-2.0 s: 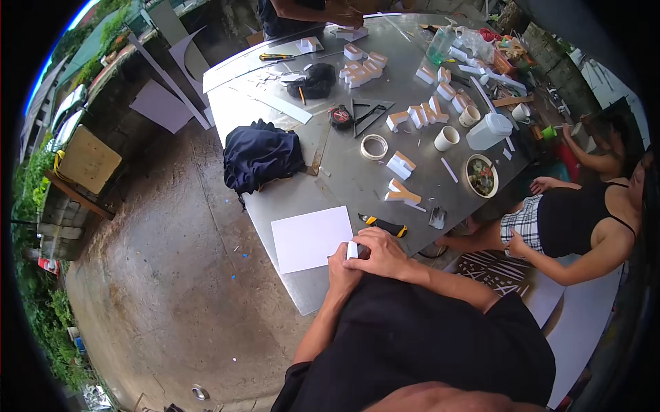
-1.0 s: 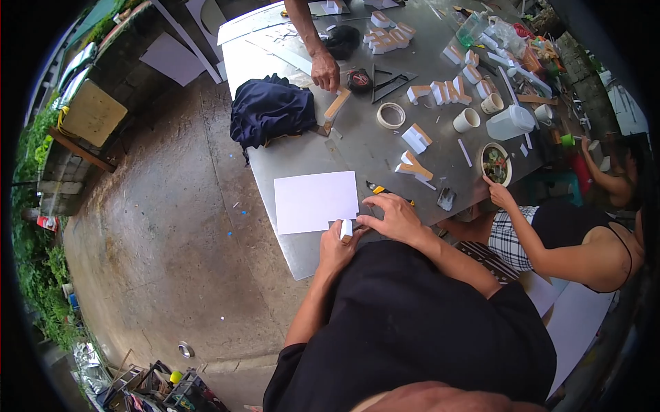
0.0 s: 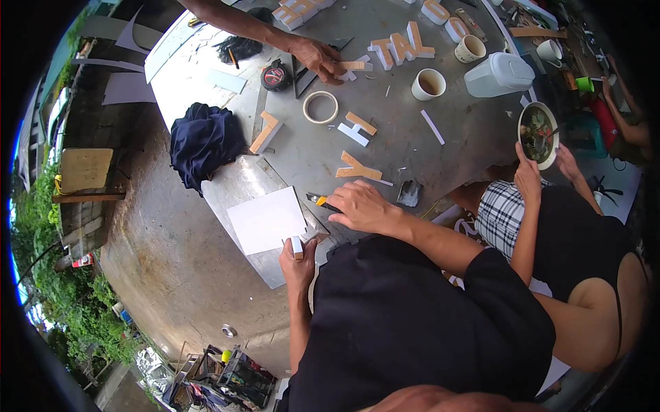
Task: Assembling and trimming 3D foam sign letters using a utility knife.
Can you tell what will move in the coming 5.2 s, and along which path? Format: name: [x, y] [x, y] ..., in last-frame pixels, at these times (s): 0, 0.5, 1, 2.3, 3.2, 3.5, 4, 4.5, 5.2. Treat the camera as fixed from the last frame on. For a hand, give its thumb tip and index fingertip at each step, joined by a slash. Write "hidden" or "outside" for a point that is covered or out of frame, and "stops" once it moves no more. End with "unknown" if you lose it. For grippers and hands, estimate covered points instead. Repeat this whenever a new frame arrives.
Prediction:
white foam letter block with brown face: [297, 247] [302, 238] [300, 238] [290, 263] [279, 254] [290, 249] [285, 256] [261, 286] [262, 306]
left hand: [313, 239]/[302, 251] [318, 232]/[305, 242] [316, 232]/[304, 244] [301, 255]/[295, 264] [295, 251]/[293, 243] [310, 254]/[311, 233] [301, 259]/[306, 247] [290, 300]/[277, 289] [294, 314]/[278, 309]
right hand: [331, 221]/[337, 206] [345, 177]/[352, 166] [338, 175]/[344, 164] [378, 253]/[366, 236] [308, 264]/[269, 244] [315, 269]/[279, 244] [304, 271]/[271, 246] [275, 307]/[242, 273] [271, 316]/[254, 299]

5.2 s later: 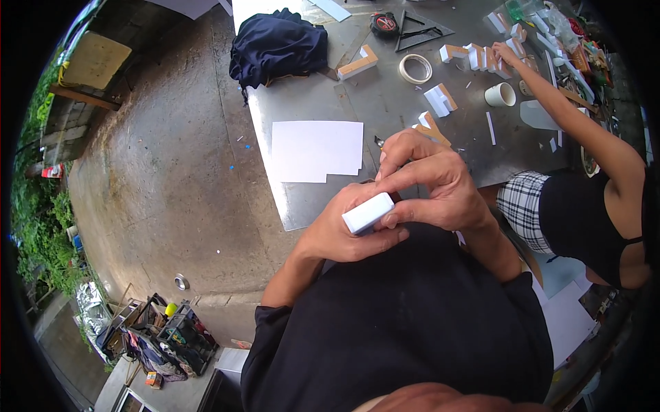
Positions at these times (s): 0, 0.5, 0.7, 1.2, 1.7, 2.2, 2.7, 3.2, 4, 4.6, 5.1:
white foam letter block with brown face: [368, 213] [381, 196] [390, 196] [422, 204] [410, 201] [387, 209] [417, 193] [437, 196] [427, 208] [430, 238] [401, 203]
left hand: [402, 233]/[387, 222] [384, 179]/[371, 171] [404, 200]/[388, 161] [401, 252]/[369, 181] [356, 199]/[354, 186] [343, 202]/[343, 188] [382, 257]/[364, 178] [415, 266]/[387, 192] [412, 264]/[373, 195] [402, 303]/[362, 218] [362, 299]/[339, 181]
right hand: [389, 224]/[378, 195] [371, 232]/[383, 161] [380, 229]/[392, 162] [446, 256]/[433, 158] [436, 244]/[420, 160] [403, 245]/[390, 174] [440, 238]/[419, 148] [483, 236]/[445, 145] [482, 253]/[422, 154] [467, 284]/[450, 182] [422, 251]/[412, 154]

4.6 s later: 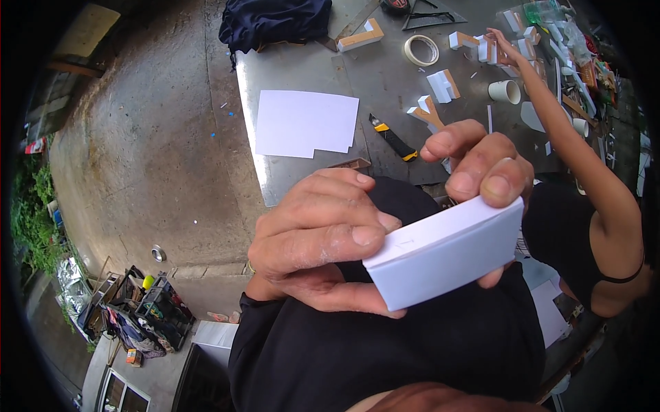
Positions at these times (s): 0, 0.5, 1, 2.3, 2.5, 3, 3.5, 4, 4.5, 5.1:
white foam letter block with brown face: [445, 252] [414, 205] [386, 180] [369, 153] [362, 154] [361, 149] [385, 157] [389, 162] [392, 166] [365, 155]
left hand: [403, 315]/[378, 231] [360, 307]/[344, 173] [385, 190]/[379, 132] [353, 154]/[354, 140] [347, 151]/[353, 137] [358, 164]/[360, 128] [384, 175]/[382, 140] [393, 175]/[392, 144] [390, 180]/[388, 146] [384, 168]/[364, 140]
right hand: [470, 297]/[483, 198] [427, 256]/[436, 152] [386, 200]/[389, 142] [379, 164]/[397, 146] [377, 163]/[394, 146] [521, 288]/[522, 252] [575, 238]/[574, 163] [603, 152]/[573, 76] [520, 57]/[503, 47] [453, 185]/[441, 157]

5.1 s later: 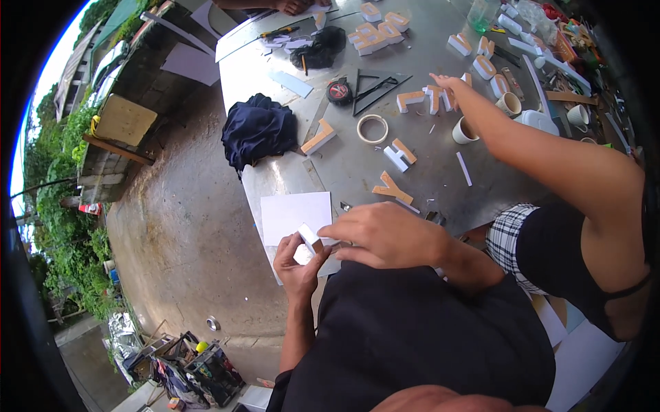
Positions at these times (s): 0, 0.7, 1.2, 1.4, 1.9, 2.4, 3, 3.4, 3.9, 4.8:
white foam letter block with brown face: [309, 240] [329, 255] [337, 252] [335, 251] [331, 257] [334, 259] [335, 247] [335, 232] [321, 221] [272, 270]
left hand: [327, 248]/[307, 229] [345, 267]/[314, 233] [355, 273]/[323, 229] [358, 281]/[334, 231] [334, 281]/[339, 233] [331, 283]/[347, 245] [343, 280]/[348, 241] [353, 252]/[325, 215] [321, 235]/[317, 214] [243, 261]/[287, 247]
right hand: [342, 256]/[328, 236] [339, 287]/[309, 231] [346, 283]/[322, 235] [344, 286]/[321, 231] [341, 239]/[322, 226] [344, 238]/[325, 232] [345, 236]/[321, 222] [339, 253]/[324, 208] [318, 237]/[319, 207] [290, 258]/[274, 244]

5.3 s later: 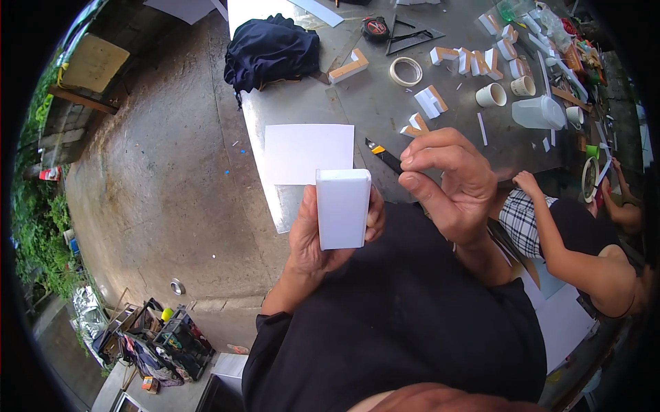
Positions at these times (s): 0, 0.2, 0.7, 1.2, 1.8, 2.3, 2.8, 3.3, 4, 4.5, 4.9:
white foam letter block with brown face: [342, 208] [342, 200] [356, 183] [364, 171] [347, 182] [345, 188] [363, 195] [379, 184] [369, 176] [388, 176] [373, 178]
left hand: [292, 183]/[369, 189] [299, 200]/[359, 174] [355, 205]/[351, 169] [364, 185]/[358, 157] [306, 170]/[372, 158] [286, 171]/[376, 171] [324, 193]/[386, 180] [387, 207]/[385, 173] [396, 214]/[350, 120] [392, 209]/[355, 152] [391, 201]/[352, 149]
right hand: [398, 177]/[407, 163] [411, 164]/[416, 153] [364, 205]/[366, 157] [368, 183]/[372, 154] [396, 149]/[400, 129] [390, 154]/[391, 137] [396, 183]/[380, 157] [406, 188]/[388, 154] [394, 202]/[382, 147] [424, 206]/[399, 142] [392, 213]/[382, 163]

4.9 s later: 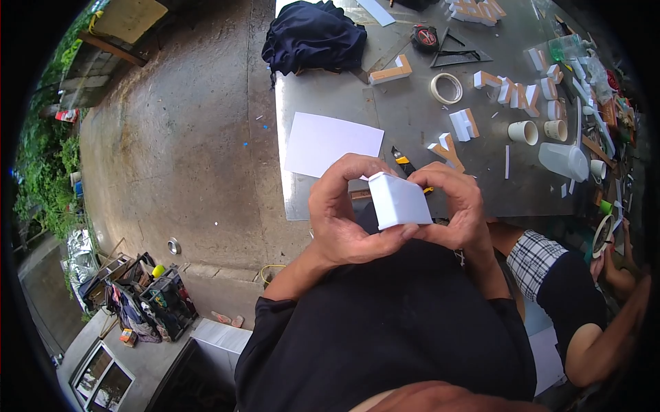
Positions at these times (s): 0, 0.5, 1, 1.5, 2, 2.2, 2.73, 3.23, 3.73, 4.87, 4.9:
white foam letter block with brown face: [398, 201] [391, 176] [382, 162] [386, 183] [366, 181] [378, 205] [381, 229] [377, 243] stops
yellow and black utility knife: [408, 169] [408, 169] [408, 169] [408, 169] [410, 170] [405, 166] [464, 220] [436, 227] stops
left hand: [411, 229]/[386, 171] [409, 211]/[379, 150] [394, 185]/[374, 142] [401, 202]/[381, 163] [378, 196]/[359, 149] [396, 224]/[371, 162] [395, 242]/[371, 182] [388, 256]/[365, 190] [390, 261]/[369, 195] [389, 271]/[377, 196] [389, 271]/[376, 195]
right hand: [407, 236]/[409, 186] [392, 224]/[397, 180] [385, 213]/[386, 172] [419, 201]/[415, 165] [405, 180]/[419, 169] [404, 179]/[416, 168] [483, 224]/[471, 173] [469, 239]/[450, 183] [466, 244]/[460, 183] [473, 239]/[457, 180] [474, 240]/[458, 180]

